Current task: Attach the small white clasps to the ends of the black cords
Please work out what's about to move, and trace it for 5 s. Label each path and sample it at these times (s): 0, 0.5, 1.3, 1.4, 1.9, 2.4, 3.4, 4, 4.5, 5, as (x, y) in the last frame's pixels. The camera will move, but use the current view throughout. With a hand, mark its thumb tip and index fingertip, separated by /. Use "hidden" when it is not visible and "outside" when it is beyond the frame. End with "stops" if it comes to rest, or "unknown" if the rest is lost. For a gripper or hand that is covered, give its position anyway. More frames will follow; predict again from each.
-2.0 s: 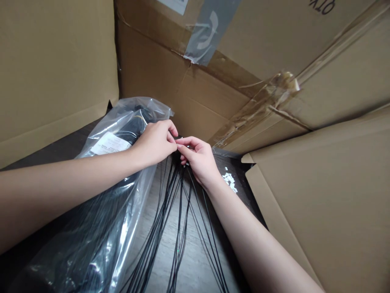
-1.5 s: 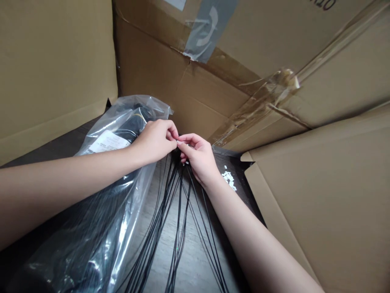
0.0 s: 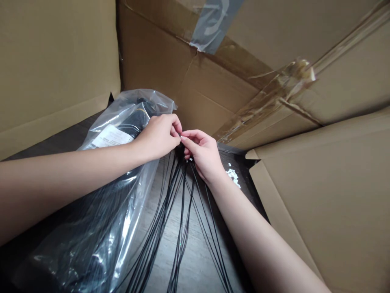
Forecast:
left hand: (178, 138)/(181, 135) (178, 138)/(180, 135) (178, 140)/(181, 135) (179, 140)/(181, 135) (178, 139)/(180, 135) (177, 139)/(180, 133) (179, 140)/(181, 136) (179, 142)/(181, 138) (181, 144)/(181, 142) (181, 144)/(179, 143)

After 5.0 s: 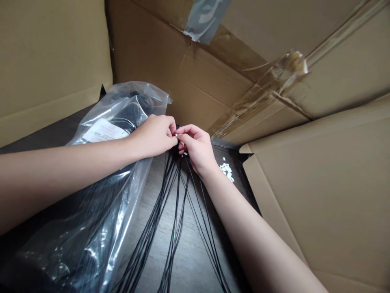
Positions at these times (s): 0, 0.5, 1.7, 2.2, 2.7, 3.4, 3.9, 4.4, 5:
left hand: (176, 139)/(174, 138) (175, 140)/(174, 139) (175, 142)/(173, 141) (174, 144)/(174, 141) stops

